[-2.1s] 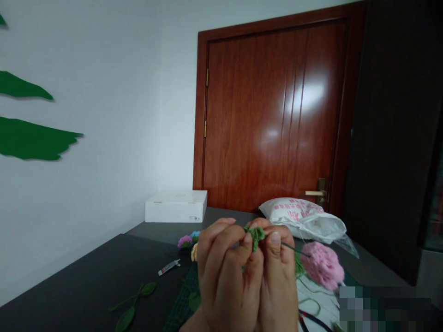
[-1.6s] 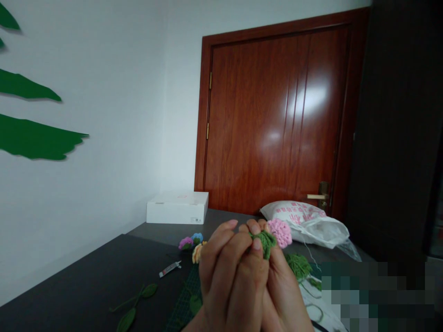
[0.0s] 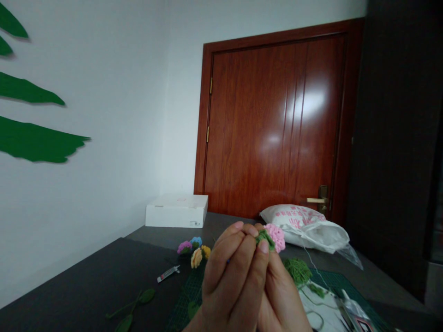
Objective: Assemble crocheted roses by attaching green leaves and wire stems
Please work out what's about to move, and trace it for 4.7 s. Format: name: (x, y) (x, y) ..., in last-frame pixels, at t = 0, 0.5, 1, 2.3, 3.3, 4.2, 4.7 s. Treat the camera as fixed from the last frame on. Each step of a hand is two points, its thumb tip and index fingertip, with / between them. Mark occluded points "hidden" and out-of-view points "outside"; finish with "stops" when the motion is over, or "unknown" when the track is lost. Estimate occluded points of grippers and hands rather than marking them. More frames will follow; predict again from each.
pink crocheted rose on wire stem: (275, 237) (309, 249) (250, 237) (257, 244) (248, 238) (249, 242) (245, 236)
green crocheted calyx: (265, 240) (239, 215) (217, 203) (263, 229) (257, 234) (260, 240) (255, 235)
left hand: (257, 266)/(267, 252) (236, 219)/(236, 222) (219, 206)/(216, 203) (258, 269)/(261, 232) (255, 246)/(255, 229) (248, 235)/(260, 234) (244, 213)/(256, 230)
right hand: (263, 241)/(255, 238) (266, 226)/(266, 215) (249, 234)/(247, 222) (266, 241)/(265, 245) (262, 243)/(263, 250) (272, 230)/(266, 238) (269, 229)/(261, 233)

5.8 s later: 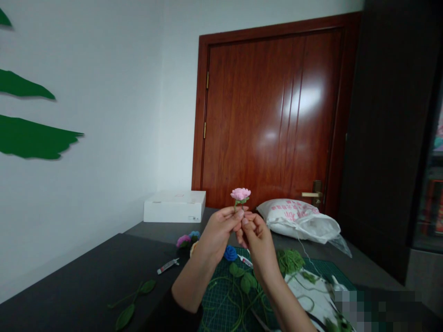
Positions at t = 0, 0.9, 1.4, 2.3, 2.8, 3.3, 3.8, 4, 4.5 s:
pink crocheted rose on wire stem: (240, 195) (233, 224) (237, 221) (260, 258) (250, 281) (231, 259) (225, 255) (227, 255) (227, 259)
green crocheted calyx: (240, 203) hidden hidden (252, 259) (238, 262) (225, 265) (220, 262) (222, 262) (225, 265)
B-7000 glue package: (353, 316) (353, 316) (353, 316) (353, 316) (348, 310) (318, 293) (304, 305) (307, 311) (310, 314)
left hand: (244, 211)/(249, 214) (234, 230)/(239, 220) (241, 234)/(240, 227) (258, 267)/(251, 270) (249, 289)/(240, 293) (230, 268)/(224, 275) (225, 264)/(219, 272) stops
right hand: (243, 217)/(240, 222) (242, 228)/(240, 232) (238, 247)/(235, 245) (311, 281)/(311, 274) (343, 294)/(351, 290) (314, 285)/(317, 276) (292, 282)/(295, 282) (291, 283)/(290, 283) (246, 254)/(247, 249)

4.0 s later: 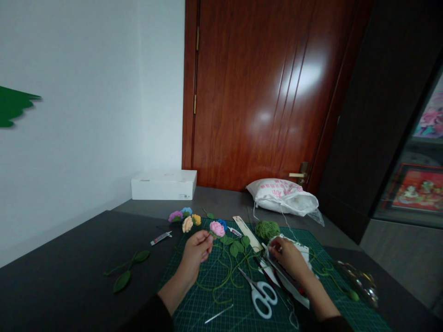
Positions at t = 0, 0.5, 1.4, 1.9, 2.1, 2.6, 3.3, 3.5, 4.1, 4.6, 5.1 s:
pink crocheted rose on wire stem: (217, 228) (217, 231) (228, 237) (233, 239) (234, 239) (231, 240) (233, 242) (228, 238) (228, 253) (224, 248) (224, 248)
green crocheted calyx: (212, 234) (215, 237) (221, 242) (229, 248) (228, 248) (227, 249) (226, 251) (222, 248) hidden hidden hidden
small white glue tube: (235, 231) (235, 231) (250, 241) (245, 253) (244, 254) (245, 249) (239, 256) (237, 256) (238, 254) (235, 255) (234, 257)
left hand: (217, 237)/(211, 242) (216, 237)/(211, 242) (224, 243)/(222, 239) (231, 246)/(227, 247) (235, 249)/(230, 248) (231, 252)/(225, 255) (231, 256)/(230, 252) (228, 251)/(224, 248) (224, 269)/(228, 262) (239, 258)/(246, 248) (236, 256)/(244, 252)
right hand: (272, 248)/(271, 248) (234, 227)/(236, 222) (245, 239)/(241, 240) (240, 251)/(239, 264) (240, 252)/(239, 266) (243, 250)/(244, 264) (236, 255)/(237, 269) (234, 257)/(229, 268) (236, 253)/(236, 269) (233, 258)/(230, 272) (231, 260)/(230, 277)

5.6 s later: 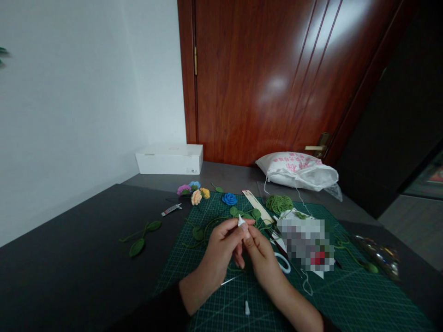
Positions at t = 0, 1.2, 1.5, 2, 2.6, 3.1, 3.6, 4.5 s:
small white glue tube: (242, 224) (241, 224) (237, 226) (238, 221) (255, 225) (256, 226) (258, 226) (253, 223)
left hand: (247, 225)/(254, 223) (244, 224)/(249, 230) (241, 223)/(243, 234) (245, 220)/(244, 235) (253, 232)/(249, 247) (251, 236)/(252, 255) (254, 240)/(254, 257) (250, 238)/(249, 248)
right hand: (242, 231)/(240, 246) (241, 235)/(233, 235) (238, 240)/(227, 232) (247, 228)/(244, 226) (245, 230)/(247, 233) (250, 226)/(255, 232) (254, 221)/(257, 234) (248, 228)/(256, 239)

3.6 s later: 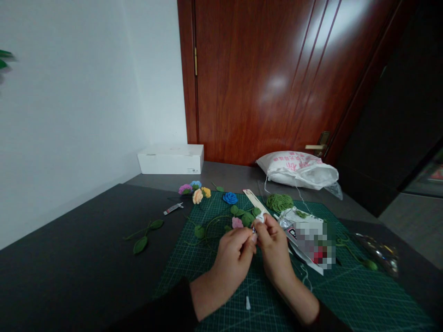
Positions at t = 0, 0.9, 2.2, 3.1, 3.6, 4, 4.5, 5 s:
pink crocheted rose on wire stem: (237, 222) (237, 222) (237, 222) (237, 222) (237, 222) (237, 226) (232, 214) (237, 220)
left hand: (254, 236)/(254, 253) (250, 235)/(249, 244) (253, 229)/(249, 243) (250, 232)/(252, 247) (245, 228)/(248, 236) (230, 232)/(245, 222) (237, 218)/(231, 214) (242, 224)/(237, 213)
right hand: (254, 218)/(257, 230) (248, 225)/(256, 235) (246, 225)/(254, 230) (253, 216)/(262, 224) (259, 214)/(260, 221) (254, 218)/(256, 224) (252, 220)/(248, 220) (252, 225)/(248, 226)

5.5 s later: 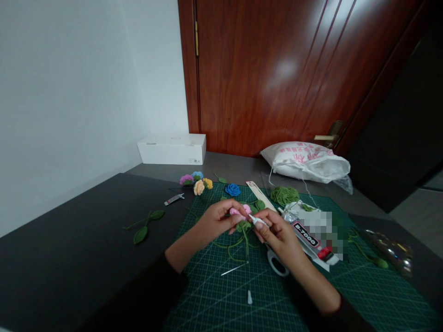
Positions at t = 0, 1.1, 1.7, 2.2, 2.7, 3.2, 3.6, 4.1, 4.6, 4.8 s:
left hand: (244, 217)/(245, 218) (244, 236)/(251, 215) (247, 237)/(251, 215) (247, 235)/(251, 215) (248, 233)/(250, 213) (249, 233)/(250, 212) (247, 237)/(250, 214) (247, 241)/(252, 219) (246, 238)/(254, 218) (248, 238)/(256, 218)
right hand: (256, 223)/(252, 224) (253, 227)/(252, 233) (252, 227)/(255, 235) (253, 226)/(256, 235) (253, 226)/(256, 235) (257, 226)/(255, 232) (255, 227)/(253, 231) (256, 226)/(253, 231) (256, 226)/(257, 236) (256, 226)/(257, 236)

